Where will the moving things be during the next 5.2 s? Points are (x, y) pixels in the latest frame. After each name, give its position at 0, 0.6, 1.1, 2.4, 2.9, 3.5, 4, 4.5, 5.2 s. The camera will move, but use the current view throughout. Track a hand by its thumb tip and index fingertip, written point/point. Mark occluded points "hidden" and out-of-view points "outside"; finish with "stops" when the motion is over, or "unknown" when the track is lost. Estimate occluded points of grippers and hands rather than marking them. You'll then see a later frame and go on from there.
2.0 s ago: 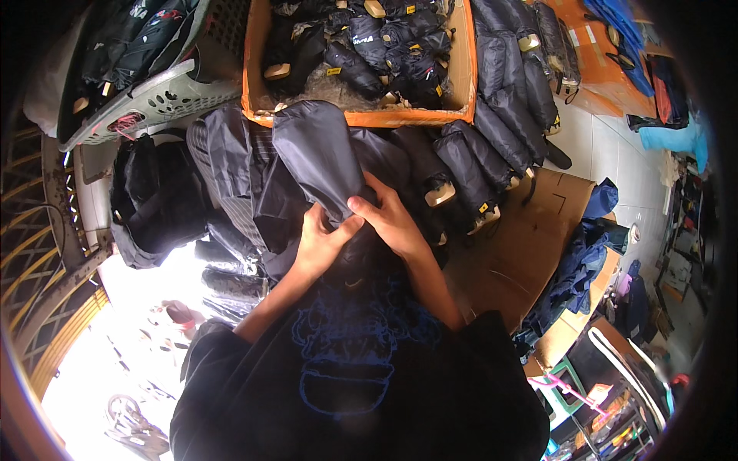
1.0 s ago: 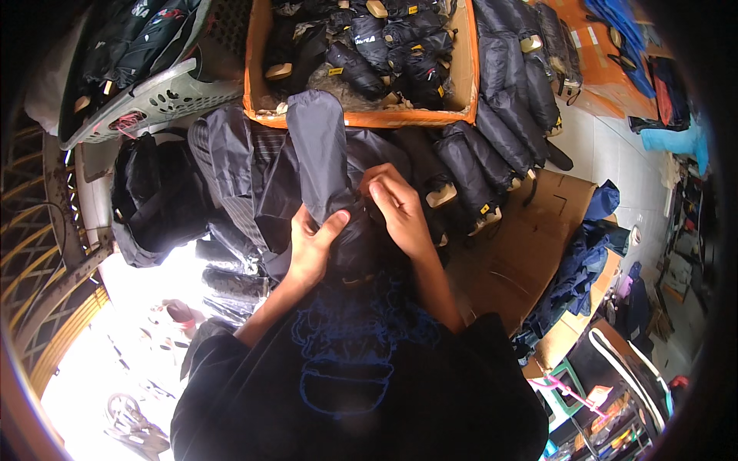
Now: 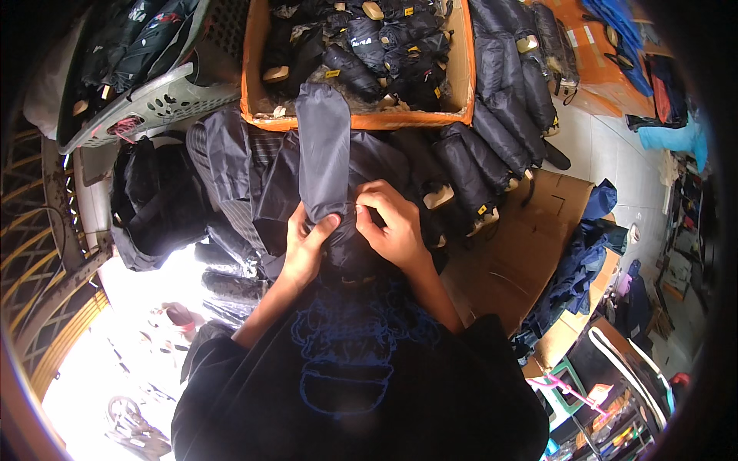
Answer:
dark grey umbrella sleeve: (324, 156) (341, 153) (335, 159) (316, 156) (300, 157) (308, 159) (314, 163) (346, 160) (302, 158)
left hand: (335, 219)/(333, 195) (326, 208)/(327, 183) (303, 207)/(324, 192) (301, 183)/(342, 164) (332, 198)/(335, 172) (341, 208)/(341, 180) (342, 205)/(349, 180) (335, 228)/(322, 189) (318, 202)/(323, 179)
right hand: (359, 208)/(363, 202) (358, 212)/(362, 207) (329, 232)/(343, 192) (329, 222)/(348, 184) (328, 223)/(340, 188) (332, 229)/(342, 197) (352, 232)/(358, 196) (335, 209)/(346, 193) (342, 232)/(337, 206)

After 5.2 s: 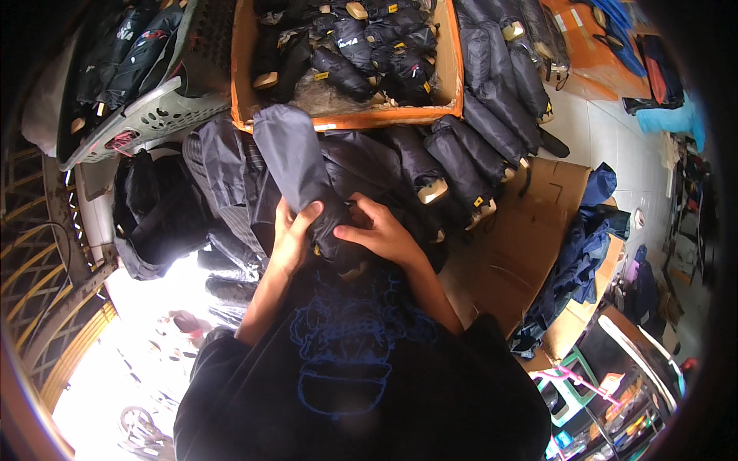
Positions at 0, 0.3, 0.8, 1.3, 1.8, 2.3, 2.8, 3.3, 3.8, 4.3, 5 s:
black folded umbrella: (337, 234) (344, 236) (346, 245) (359, 245) (355, 240) (349, 234) (347, 195) (357, 185) (357, 160) (357, 158) (500, 132)
dark grey umbrella sleeve: (294, 161) (303, 161) (331, 184) (369, 197) (358, 194) (336, 185) (320, 133) (331, 141) (333, 122) (344, 131) (490, 125)
left hand: (312, 204)/(316, 181) (321, 201)/(322, 188) (357, 236)/(357, 220) (378, 259)/(376, 233) (363, 265)/(359, 235) (351, 212)/(362, 204) (356, 181)/(364, 163) (382, 192)/(379, 169) (382, 164)/(379, 148) (388, 182)/(376, 151) (376, 180)/(377, 157)
right hand: (337, 232)/(332, 206) (346, 208)/(339, 198) (365, 242)/(365, 217) (367, 252)/(342, 213) (353, 251)/(333, 224) (350, 242)/(333, 226) (357, 196)/(349, 182) (403, 168)/(370, 158) (451, 172)/(401, 139) (402, 148)/(382, 130) (496, 151)/(521, 131)

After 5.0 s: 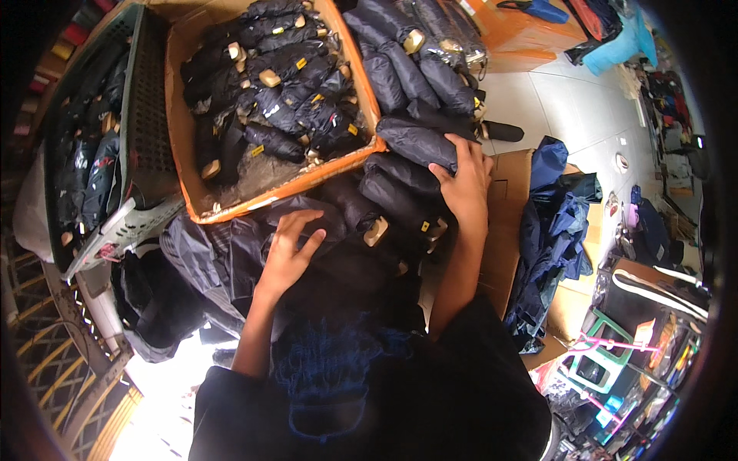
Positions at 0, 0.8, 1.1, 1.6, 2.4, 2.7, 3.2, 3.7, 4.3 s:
black folded umbrella: (429, 146) (414, 163) stops
dark grey umbrella sleeve: (419, 143) (407, 160) stops
black folded umbrella: (274, 142) (274, 142) (274, 142) (274, 142) (254, 118) (274, 125) (316, 217) (298, 261) (276, 271)
dark grey umbrella sleeve: hidden (273, 239) (251, 216) (213, 222) (209, 242) (199, 249) (203, 250) (204, 250) (201, 263)
left hand: (322, 236)/(318, 214) (279, 246)/(264, 241) (234, 209)/(227, 194) (173, 222)/(166, 224) (277, 244)/(246, 233) (255, 251)/(240, 248) (256, 261)/(243, 253) (243, 262)/(237, 258) (228, 271)/(226, 267)
right hand: (430, 167)/(449, 137) (376, 207)/(387, 191) (295, 204)/(299, 173) (261, 213)/(273, 214) (259, 138)/(267, 111) (289, 64)/(248, 94) (322, 168)/(286, 175) (282, 258)/(267, 234) (278, 286)/(260, 255)

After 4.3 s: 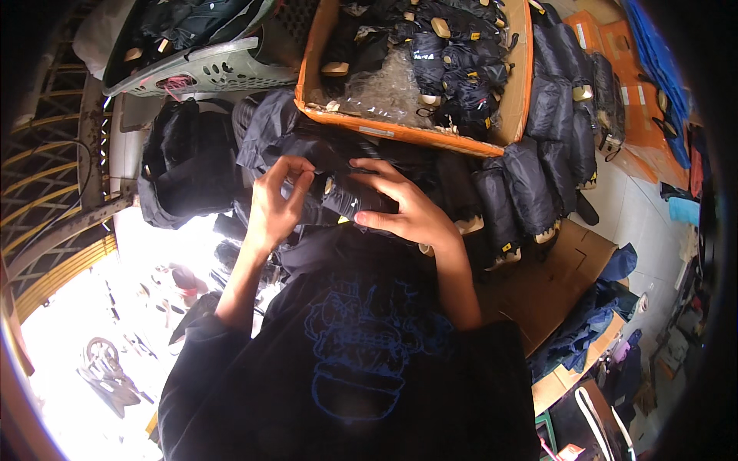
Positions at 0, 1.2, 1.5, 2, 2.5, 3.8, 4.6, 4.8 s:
black folded umbrella: (363, 205) (357, 199) (344, 196) (335, 198) (329, 188) (373, 172) (380, 158) (384, 144)
dark grey umbrella sleeve: (283, 150) (301, 146) (290, 140) (258, 124) (249, 131) (343, 96) (370, 126) (385, 115)
left hand: (308, 175)/(307, 169) (323, 192)/(314, 179) (301, 173)/(306, 164) (295, 160)/(311, 145) (258, 164)/(284, 132) (379, 186)/(383, 155) (395, 211)/(382, 145) (395, 209)/(373, 137)
right hand: (357, 221)/(352, 179) (343, 211)/(362, 167) (328, 215)/(354, 166) (342, 221)/(348, 200) (337, 225)/(343, 184) (435, 193)/(409, 167) (414, 185)/(396, 160) (403, 185)/(378, 170)

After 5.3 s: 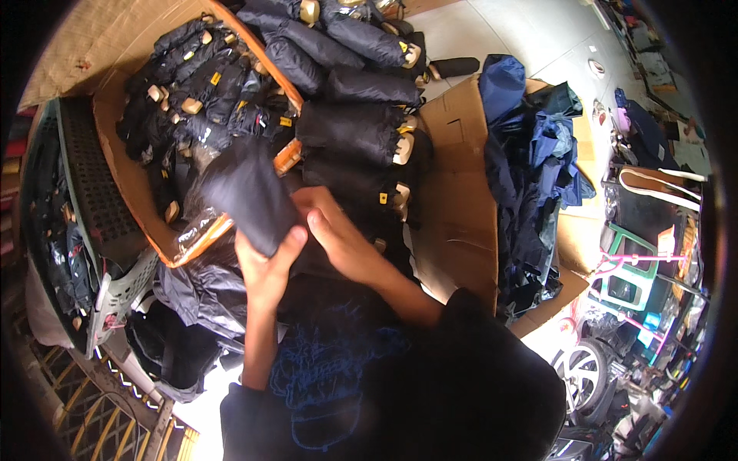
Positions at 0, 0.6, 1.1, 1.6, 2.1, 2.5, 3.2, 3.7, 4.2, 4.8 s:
black folded umbrella: (261, 205) (349, 71) (347, 60) (342, 68) (353, 74) stops
dark grey umbrella sleeve: (251, 194) (339, 67) (340, 57) (336, 64) (347, 70) stops
black folded umbrella: (161, 187) (161, 187) (161, 187) (161, 187) (161, 187) (161, 187) (153, 176) (205, 123) (224, 146) (221, 168)
orange-edged cardboard box with lid: (202, 127) (202, 127) (202, 127) (202, 127) (202, 127) (202, 127) (202, 127) (202, 127) (202, 127) (189, 115)
left hand: (295, 227)/(274, 198) (328, 241)/(317, 207) (279, 257)/(269, 237) (175, 197)/(162, 184) (214, 194)/(206, 188) (224, 184)/(217, 174) (158, 189)/(145, 171) (112, 179)/(148, 145) (81, 127)/(54, 123) unknown
right hand: (298, 221)/(290, 199) (354, 96)/(371, 59) (356, 81)/(372, 48) (351, 89)/(360, 59) (316, 113)/(315, 88) (306, 131)/(299, 109) (258, 187)/(250, 167) (210, 110)/(196, 125) (222, 163)/(225, 137) (226, 195)/(229, 164)

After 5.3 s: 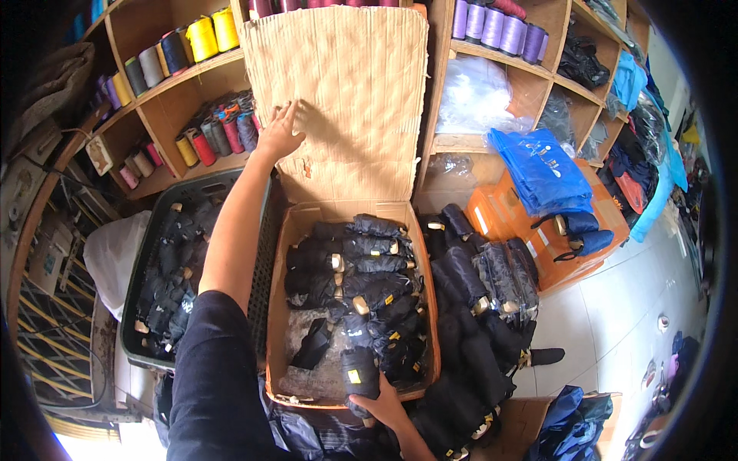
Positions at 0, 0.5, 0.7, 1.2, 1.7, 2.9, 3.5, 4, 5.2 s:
black folded umbrella: (361, 377) (359, 376) (360, 375) (356, 378) (356, 377) (348, 403) (350, 405) (350, 401) (355, 391)
orange-edged cardboard box with lid: (352, 302) (352, 302) (352, 304) (348, 313) (349, 343) (350, 319) (349, 304) (353, 305) (346, 310)
left hand: (302, 137)/(294, 99) (298, 133)/(296, 101) (293, 132)/(294, 102) (284, 145)/(287, 141) (312, 298)/(331, 282) (285, 125)/(271, 81) (275, 129)/(254, 129) (267, 128)/(254, 132) (256, 141)/(244, 139)
right hand: (351, 396)/(364, 373) (351, 396)/(364, 368) (351, 394)/(362, 371) (348, 396)/(362, 370) (349, 398)/(366, 367) (348, 425)/(368, 394) (350, 426)/(366, 399) (348, 424)/(366, 395) (351, 411)/(369, 382)

